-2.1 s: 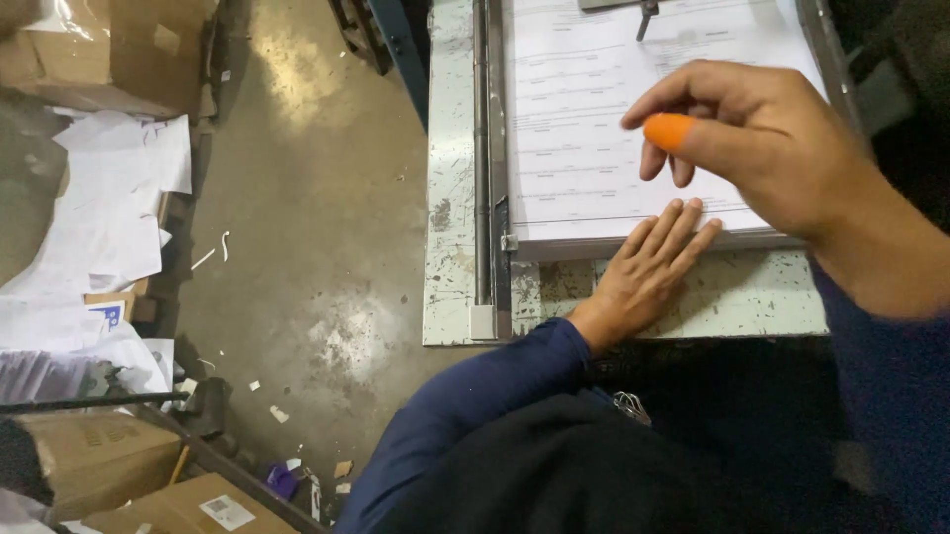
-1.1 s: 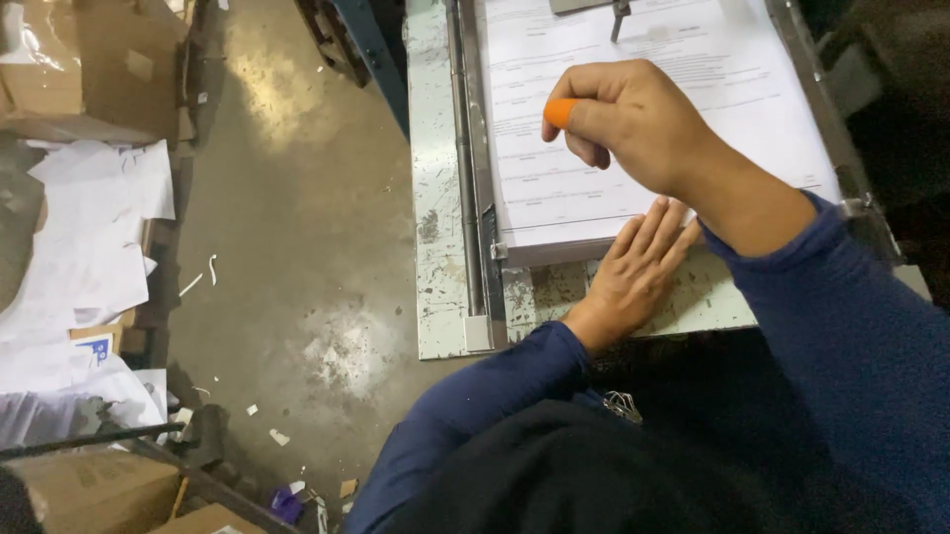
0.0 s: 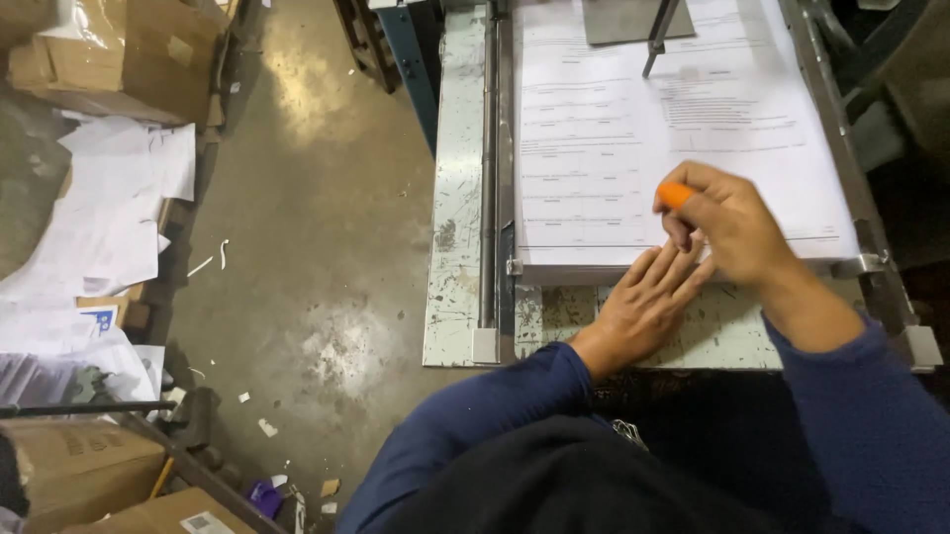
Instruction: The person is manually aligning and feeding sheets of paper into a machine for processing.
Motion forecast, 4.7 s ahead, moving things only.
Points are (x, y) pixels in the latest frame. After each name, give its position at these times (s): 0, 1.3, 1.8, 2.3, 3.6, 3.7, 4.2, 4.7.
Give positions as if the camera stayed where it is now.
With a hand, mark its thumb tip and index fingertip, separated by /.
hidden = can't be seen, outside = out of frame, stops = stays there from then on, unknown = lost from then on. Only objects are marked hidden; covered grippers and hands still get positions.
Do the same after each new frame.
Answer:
stack of printed white paper sheets: (668, 126) (668, 126) (668, 126) (668, 126) (747, 146) stops
right hand: (668, 195)/(650, 208) (622, 132)/(621, 166) (613, 137)/(617, 176) (724, 193)/(754, 165) (819, 250)/(886, 186) (816, 251)/(886, 187) (813, 245)/(881, 188) (803, 242)/(877, 195)

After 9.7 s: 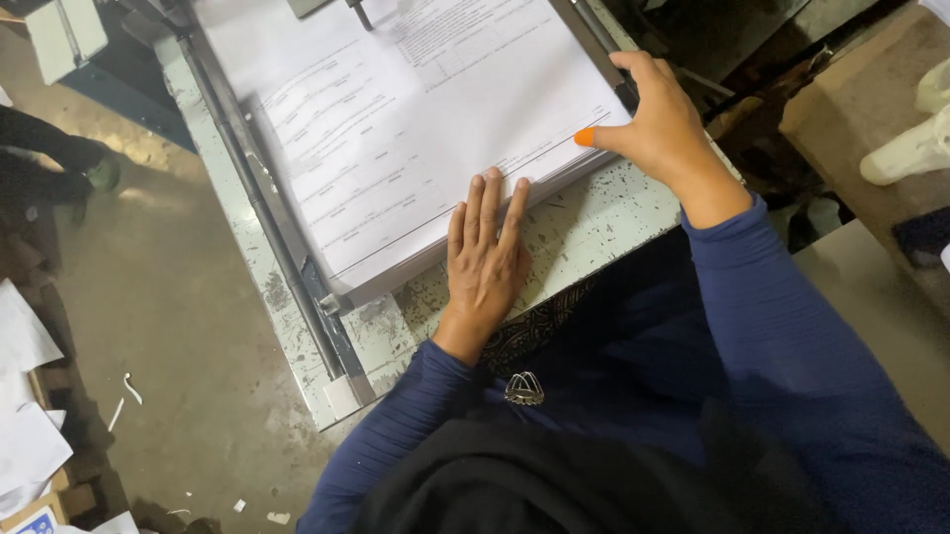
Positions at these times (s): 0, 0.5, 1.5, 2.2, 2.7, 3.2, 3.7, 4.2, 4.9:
stack of printed white paper sheets: (408, 102) (405, 101) (404, 101) (405, 100) (406, 100) (408, 98) (398, 82) (401, 96) (403, 97)

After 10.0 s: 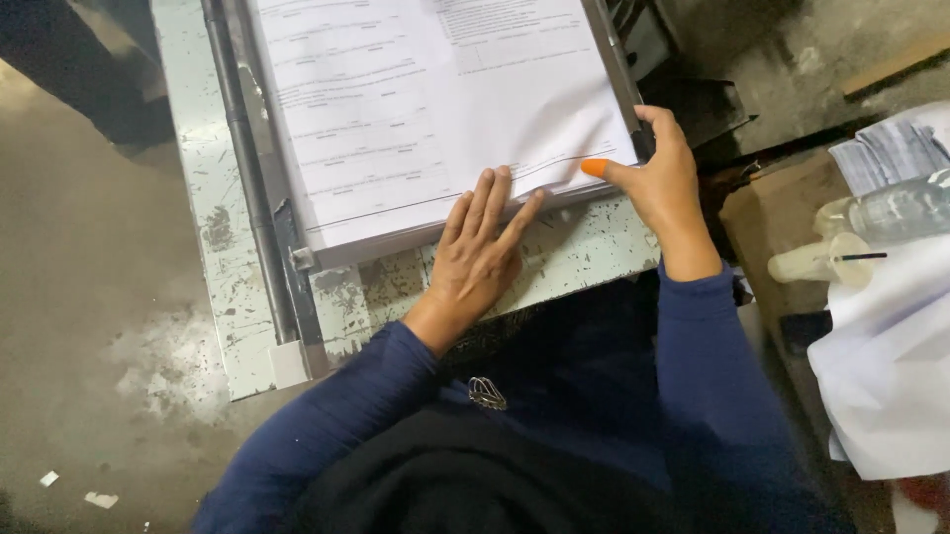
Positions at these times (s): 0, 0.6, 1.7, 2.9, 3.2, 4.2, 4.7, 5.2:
stack of printed white paper sheets: (436, 85) (436, 85) (439, 77) (453, 78) (446, 62) (436, 57) (436, 57) (443, 49)
left hand: (508, 246)/(540, 194) (510, 248)/(544, 195) (511, 251)/(545, 194) (498, 238)/(548, 196) (507, 255)/(537, 193) (510, 239)/(522, 200) (528, 238)/(536, 193) (503, 210)/(514, 183)
right hand: (592, 166)/(636, 111) (589, 166)/(636, 112) (587, 167)/(637, 109) (593, 171)/(639, 109) (588, 165)/(636, 100) (579, 131)/(522, 105) (476, 283)/(455, 229) (515, 171)/(523, 164)

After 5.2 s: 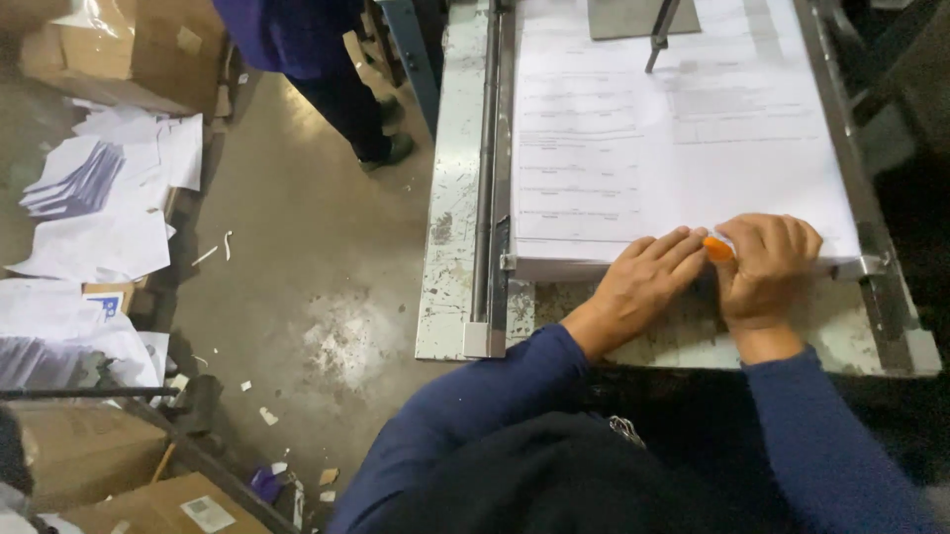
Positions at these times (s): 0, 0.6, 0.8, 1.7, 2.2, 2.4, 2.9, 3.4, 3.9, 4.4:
stack of printed white paper sheets: (667, 129) (677, 125) (691, 113) (694, 131) (679, 134) (675, 127) (676, 138) stops
left hand: (688, 274)/(706, 251) (685, 229)/(653, 255) (691, 223)/(658, 247) (689, 240)/(675, 243) (684, 273)/(728, 239) (678, 272)/(710, 243) (666, 279)/(722, 239) (690, 290)/(730, 243) (691, 286)/(730, 242) (699, 288)/(739, 252)
right hand: (713, 240)/(720, 235) (714, 238)/(728, 253) (713, 229)/(727, 247) (703, 231)/(729, 234) (728, 243)/(731, 232) (756, 261)/(718, 245) (821, 232)/(914, 170) (805, 225)/(900, 176) (825, 235)/(891, 178) (807, 231)/(895, 182)

